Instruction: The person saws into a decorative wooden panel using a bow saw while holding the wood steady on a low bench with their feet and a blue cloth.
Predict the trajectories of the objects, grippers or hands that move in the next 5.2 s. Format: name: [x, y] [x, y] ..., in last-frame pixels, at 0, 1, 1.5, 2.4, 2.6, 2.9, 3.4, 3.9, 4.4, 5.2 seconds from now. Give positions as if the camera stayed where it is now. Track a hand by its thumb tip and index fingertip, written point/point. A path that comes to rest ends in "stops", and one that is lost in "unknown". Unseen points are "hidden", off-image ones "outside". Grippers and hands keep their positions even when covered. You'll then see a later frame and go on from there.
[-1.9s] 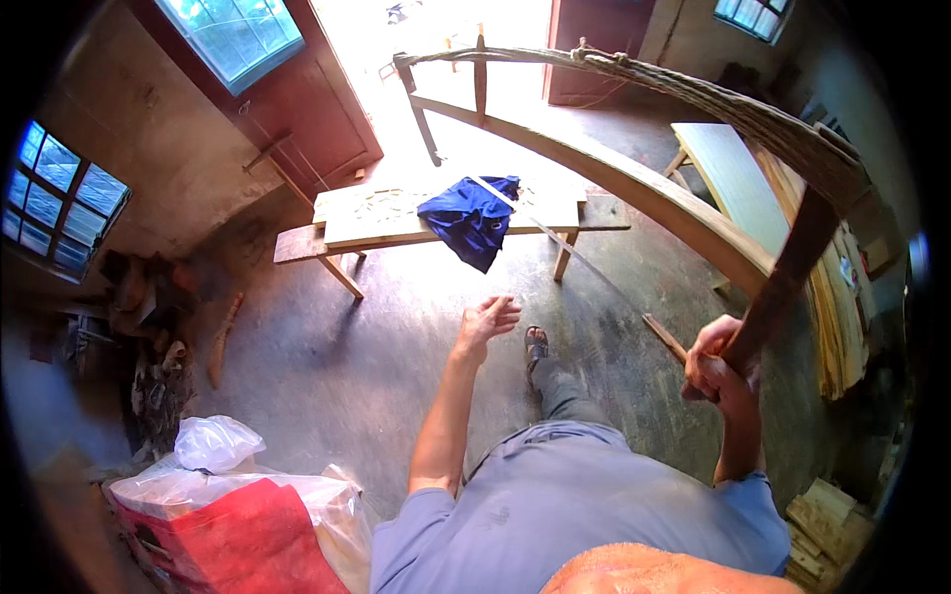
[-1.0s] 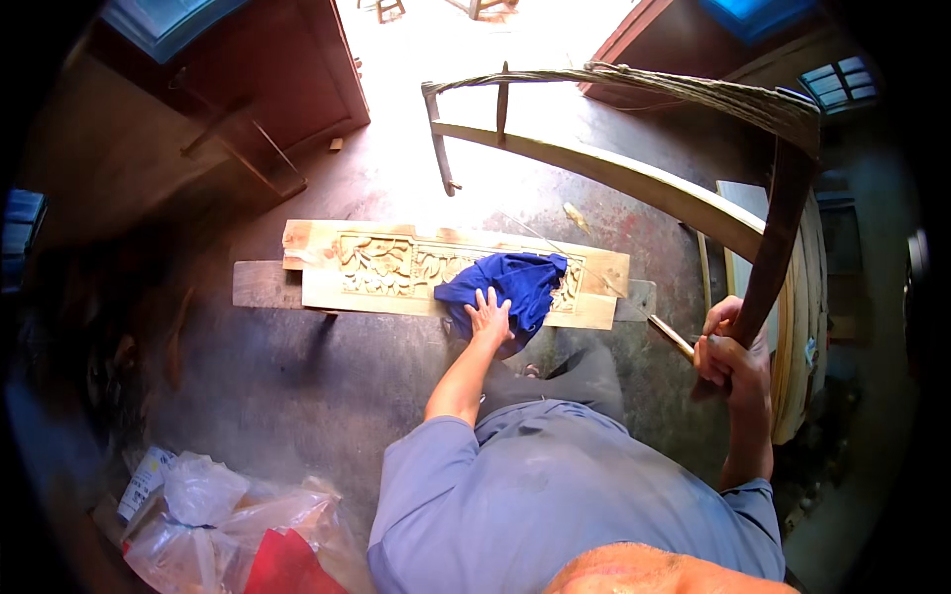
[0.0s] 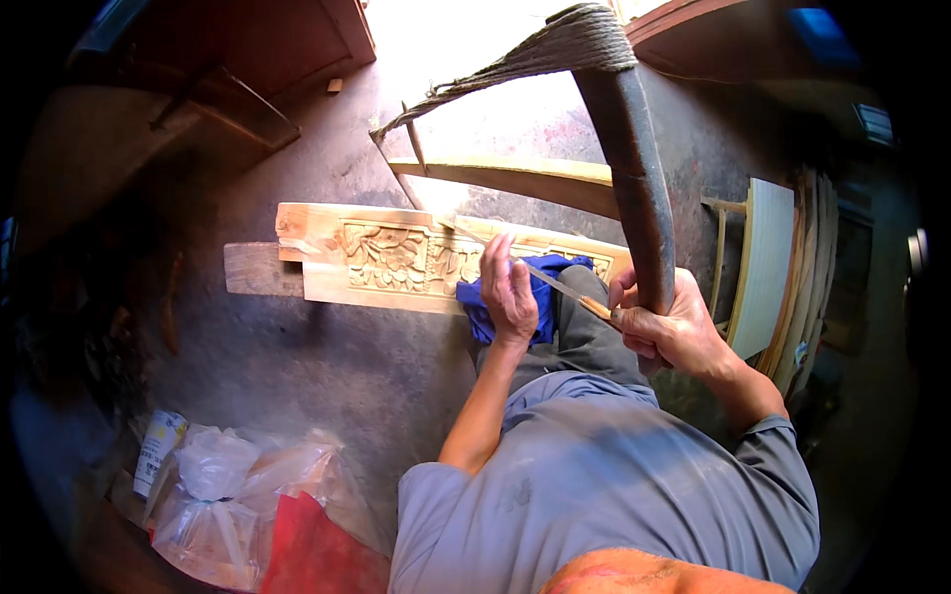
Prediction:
wooden bow saw: [535, 180] [542, 185] [482, 168] [513, 174] [506, 171] [466, 171] [461, 178] [453, 179] [480, 173] [511, 164]
blue cloth: [513, 301] [513, 301] [513, 301] [513, 301] [513, 301] [513, 301] [526, 294] [576, 296] [545, 306] [545, 306]
left hand: [520, 261]/[513, 234] [548, 267]/[546, 294] [509, 235]/[513, 257] [613, 279]/[597, 291] [584, 260]/[578, 270] [522, 230]/[524, 238] [526, 293]/[519, 260] [593, 282]/[584, 266] [517, 311]/[514, 309] [573, 257]/[572, 266]
right hand: [621, 318]/[616, 307] [606, 328]/[620, 321] [537, 262]/[551, 261] [637, 306]/[657, 313] [612, 277]/[627, 285] [540, 245]/[549, 248] [539, 247]/[546, 250] [534, 243]/[543, 246] [532, 260]/[538, 249] [608, 257]/[624, 264]

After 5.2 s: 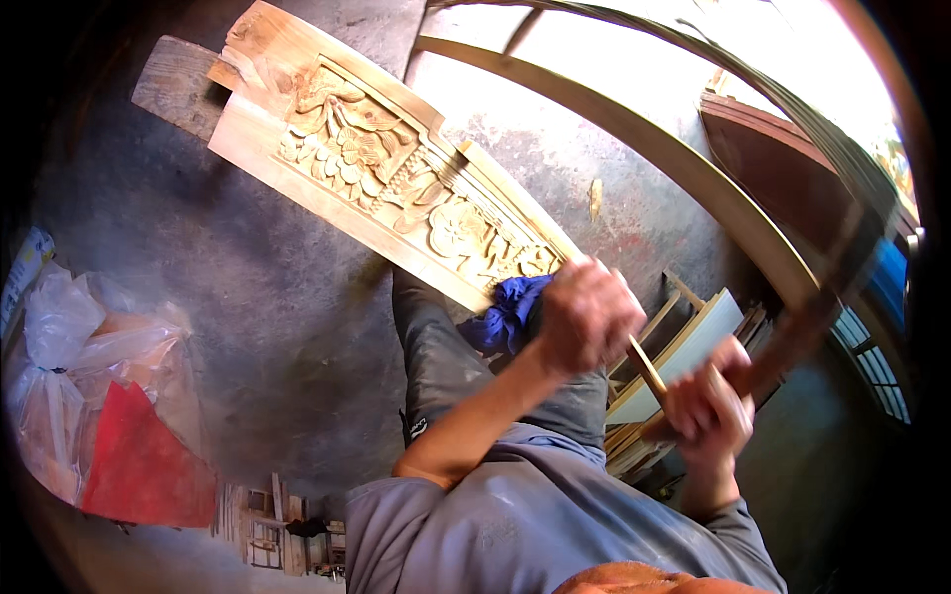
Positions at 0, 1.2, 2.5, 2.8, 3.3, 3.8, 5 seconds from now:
wooden bow saw: [654, 146] [630, 145] [591, 112] [646, 161] [682, 192] [647, 153] [669, 183]
left hand: [639, 311]/[621, 315] [629, 302]/[614, 312] [571, 222]/[555, 242] [665, 348]/[641, 360] [696, 402]/[677, 399] [675, 353]/[640, 364] [695, 390]/[668, 397]
right hand: [716, 367]/[713, 377] [684, 365]/[686, 366] [619, 271]/[623, 271] [710, 416]/[717, 427] [736, 452]/[736, 456] [705, 406]/[711, 409] [721, 440]/[726, 444]

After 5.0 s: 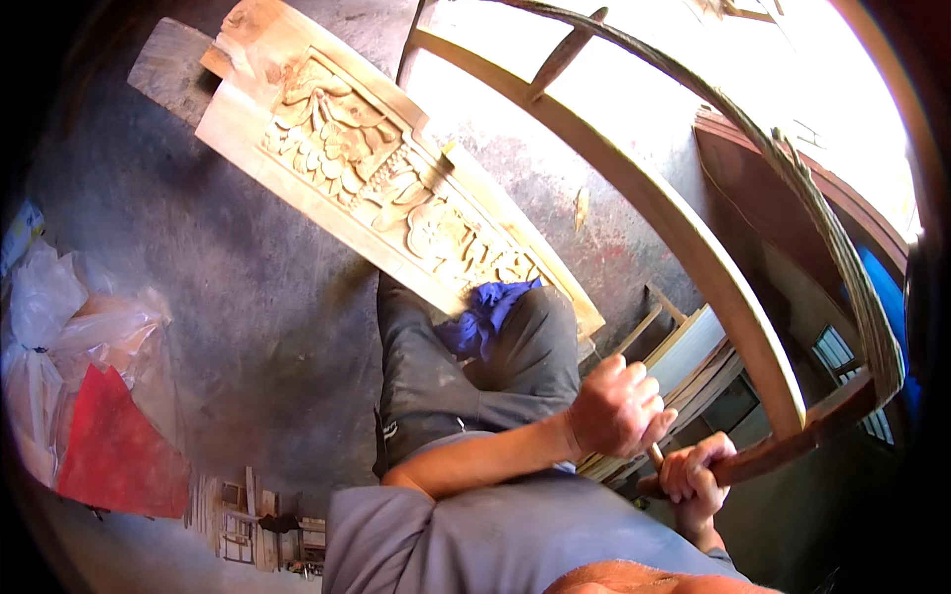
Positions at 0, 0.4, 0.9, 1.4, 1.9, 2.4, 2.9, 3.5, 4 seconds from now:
wooden bow saw: [654, 196] [572, 141] [534, 105] [541, 120] [625, 151] [569, 105] [538, 87] [550, 101] [554, 112]
left hand: [670, 410]/[640, 417] [562, 261]/[548, 270] [535, 219]/[524, 232] [536, 226]/[521, 243] [622, 314]/[594, 330] [560, 229]/[545, 249] [539, 203]/[531, 217] [557, 220]/[541, 236] [554, 231]/[542, 246]
right hand: [694, 463]/[699, 468] [586, 300]/[593, 307] [555, 256]/[557, 268] [555, 272]/[554, 274] [660, 387]/[664, 371] [587, 279]/[577, 257] [547, 236]/[545, 223] [574, 260]/[578, 257] [579, 279]/[581, 277]

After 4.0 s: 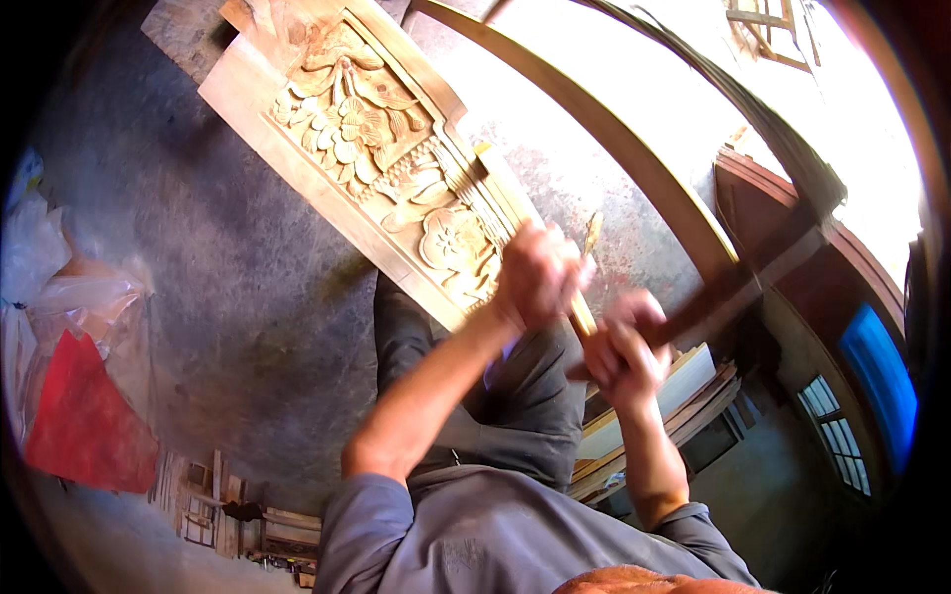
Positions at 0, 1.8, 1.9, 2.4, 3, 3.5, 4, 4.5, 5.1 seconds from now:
wooden bow saw: [609, 131] [603, 116] [652, 196] [612, 176] [620, 152] [593, 111] [625, 151] [665, 207] [684, 209]
left hand: [589, 261]/[571, 274] [573, 225]/[556, 243] [647, 369]/[619, 378] [591, 288]/[570, 299] [603, 276]/[579, 289] [575, 226]/[556, 244] [612, 295]/[585, 302] [658, 395]/[632, 400] [664, 387]/[632, 394]
right hand: [615, 319]/[616, 316] [599, 276]/[599, 274] [676, 435]/[664, 444] [605, 349]/[604, 355] [633, 344]/[630, 345] [595, 273]/[595, 283] [640, 343]/[636, 343] [684, 445]/[678, 450] [684, 452]/[678, 457]

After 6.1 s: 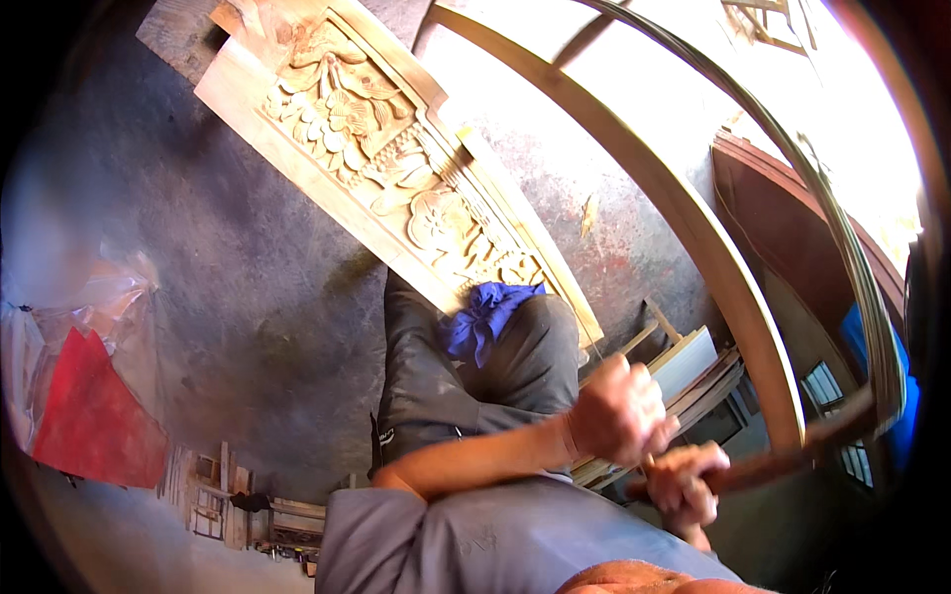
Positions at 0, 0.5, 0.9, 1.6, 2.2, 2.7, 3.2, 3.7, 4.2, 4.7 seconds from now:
wooden bow saw: [661, 186] [637, 166] [594, 112] [626, 127] [623, 130] [655, 219] [683, 226] [681, 187] [639, 144] [585, 83]
left hand: [663, 402]/[636, 405] [630, 346]/[604, 353] [574, 230]/[556, 241] [603, 275]/[582, 285] [601, 272]/[574, 280] [637, 366]/[598, 367] [678, 441]/[635, 443] [666, 394]/[627, 399] [621, 301]/[591, 312] [585, 224]/[565, 233]
right hand: [689, 467]/[677, 474] [654, 395]/[649, 411] [596, 275]/[591, 275] [631, 318]/[624, 305] [623, 309]/[621, 315] [649, 420]/[644, 419] [685, 499]/[680, 494] [689, 462]/[684, 450] [643, 341]/[640, 343] [608, 245]/[604, 247]

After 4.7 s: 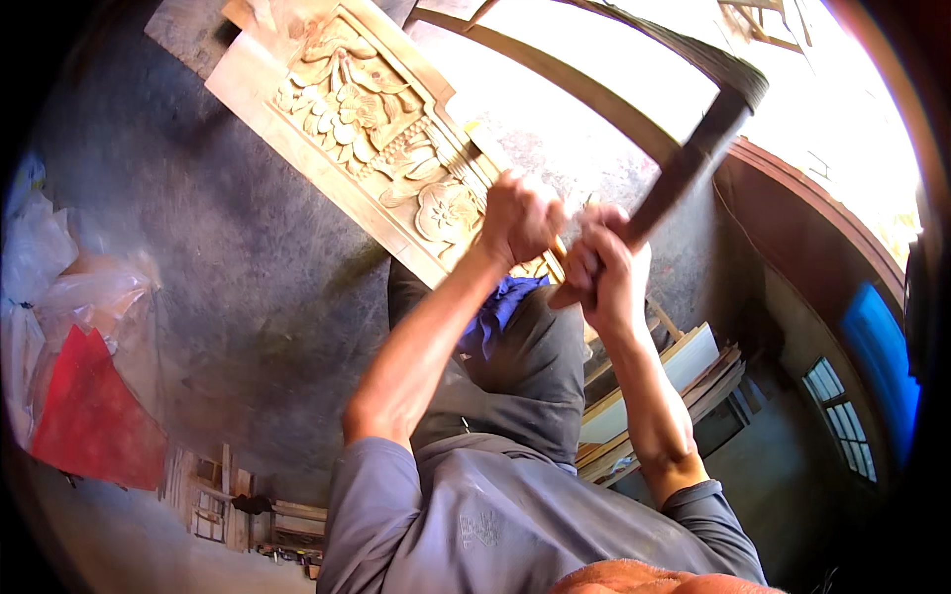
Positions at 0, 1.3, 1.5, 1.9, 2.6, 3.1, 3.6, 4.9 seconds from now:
wooden bow saw: [580, 86] [628, 152] [662, 196] [591, 113] [627, 146] [664, 211] [675, 219] [645, 180]
left hand: [582, 219]/[563, 229] [620, 301]/[595, 310] [671, 399]/[640, 404] [587, 234]/[563, 244] [626, 310]/[600, 314] [669, 400]/[622, 394] [665, 400]/[632, 405] [662, 378]/[635, 383]
right hand: [605, 237]/[602, 239] [638, 342]/[640, 347] [690, 450]/[687, 466] [597, 269]/[595, 263] [638, 321]/[630, 323] [690, 448]/[678, 451] [685, 450]/[679, 452] [679, 431]/[684, 434]

